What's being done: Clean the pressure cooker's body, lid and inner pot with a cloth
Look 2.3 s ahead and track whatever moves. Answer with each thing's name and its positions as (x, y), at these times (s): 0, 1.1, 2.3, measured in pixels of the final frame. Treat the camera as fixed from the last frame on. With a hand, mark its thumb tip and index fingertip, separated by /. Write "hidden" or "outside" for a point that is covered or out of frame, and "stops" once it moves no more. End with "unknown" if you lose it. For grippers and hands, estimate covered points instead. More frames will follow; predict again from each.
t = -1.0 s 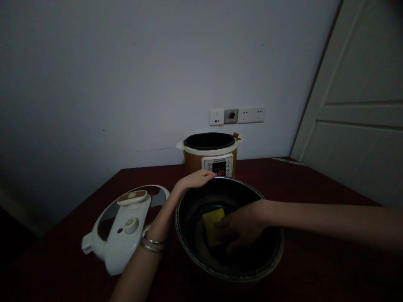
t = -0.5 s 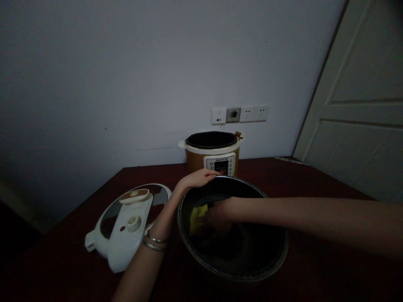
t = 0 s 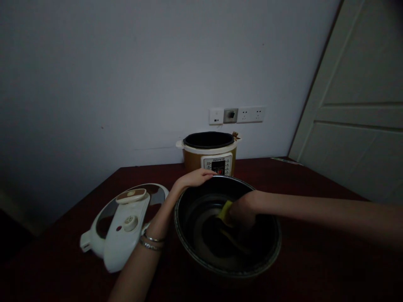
yellow and gray cloth: (228, 220) (208, 213) (203, 215)
right hand: (247, 245)/(246, 235) (220, 230)/(206, 224) (217, 231)/(204, 230)

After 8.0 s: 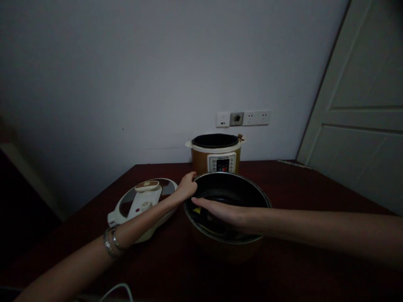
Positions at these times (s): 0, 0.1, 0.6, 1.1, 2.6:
yellow and gray cloth: (205, 218) (209, 221) (265, 224) (260, 218) (223, 181)
left hand: (193, 183)/(197, 173) (194, 184)/(199, 175) (195, 186)/(202, 178) (202, 180)/(203, 174) (230, 249)/(218, 248)
right hand: (192, 197)/(192, 207) (195, 200)/(194, 211) (234, 206)/(257, 230) (255, 229)/(256, 229) (236, 204)/(234, 199)

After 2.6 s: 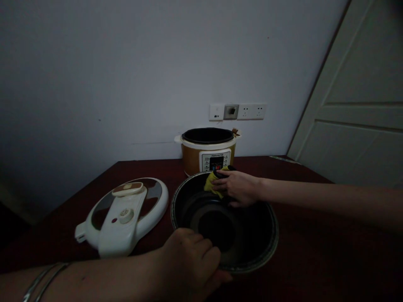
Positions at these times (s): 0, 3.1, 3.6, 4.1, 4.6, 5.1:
black metal inner pot: (224, 224) (225, 225) (223, 225) (222, 225) (232, 237) (230, 231)
yellow and gray cloth: (217, 181) hidden (184, 232) (261, 253) (216, 176) (181, 185)
left hand: (228, 275)/(213, 271) (185, 185)/(194, 189) unknown

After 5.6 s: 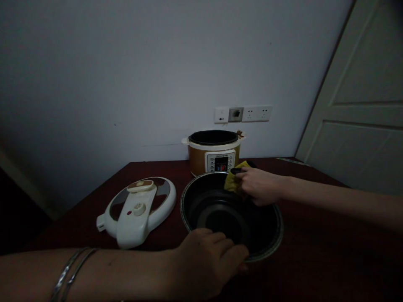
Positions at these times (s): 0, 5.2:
yellow and gray cloth: (238, 178) (201, 215)
left hand: (247, 269)/(245, 256) (214, 174)/(215, 176)
right hand: (248, 199)/(248, 195) (195, 208)/(190, 220)

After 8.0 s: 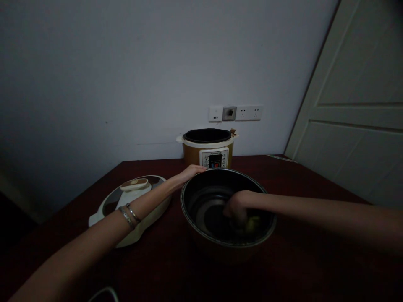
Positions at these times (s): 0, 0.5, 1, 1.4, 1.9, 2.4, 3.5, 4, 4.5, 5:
yellow and gray cloth: hidden hidden (213, 222) (213, 223) (199, 219) (197, 218) (221, 156) (203, 168) (202, 171) (184, 188)
left hand: (208, 172)/(210, 171) (208, 171)/(209, 174) (205, 169)/(210, 167) (202, 164)/(211, 167) (208, 160)/(217, 168) (206, 160)/(217, 168) (189, 158)/(194, 162) (192, 211)/(183, 194) (224, 252)/(187, 192) (221, 248)/(188, 195)

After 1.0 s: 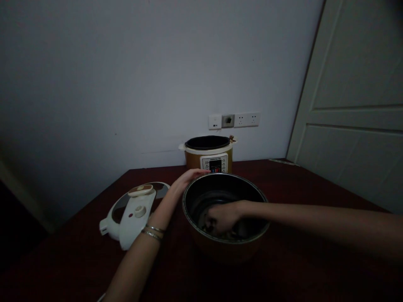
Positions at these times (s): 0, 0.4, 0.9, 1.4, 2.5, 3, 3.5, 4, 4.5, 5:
yellow and gray cloth: (214, 225) (214, 226) (202, 222) (199, 222) (220, 161) (204, 173) (203, 176) (186, 192) (225, 243) (269, 202)
left hand: (206, 174)/(211, 172) (204, 170)/(212, 173) (209, 165)/(217, 173) (207, 166)/(217, 173) (190, 164)/(195, 168) (193, 212)/(185, 198) (224, 252)/(189, 196) (221, 248)/(190, 198) (217, 235)/(192, 197) (219, 245)/(186, 197)
right hand: (216, 237)/(213, 235) (213, 223)/(206, 215) (219, 238)/(208, 240) (215, 233)/(209, 231) (224, 151)/(221, 155) (205, 181)/(202, 171) (207, 184)/(197, 177) (196, 204)/(178, 196) (246, 241)/(208, 244) (288, 192)/(273, 212)

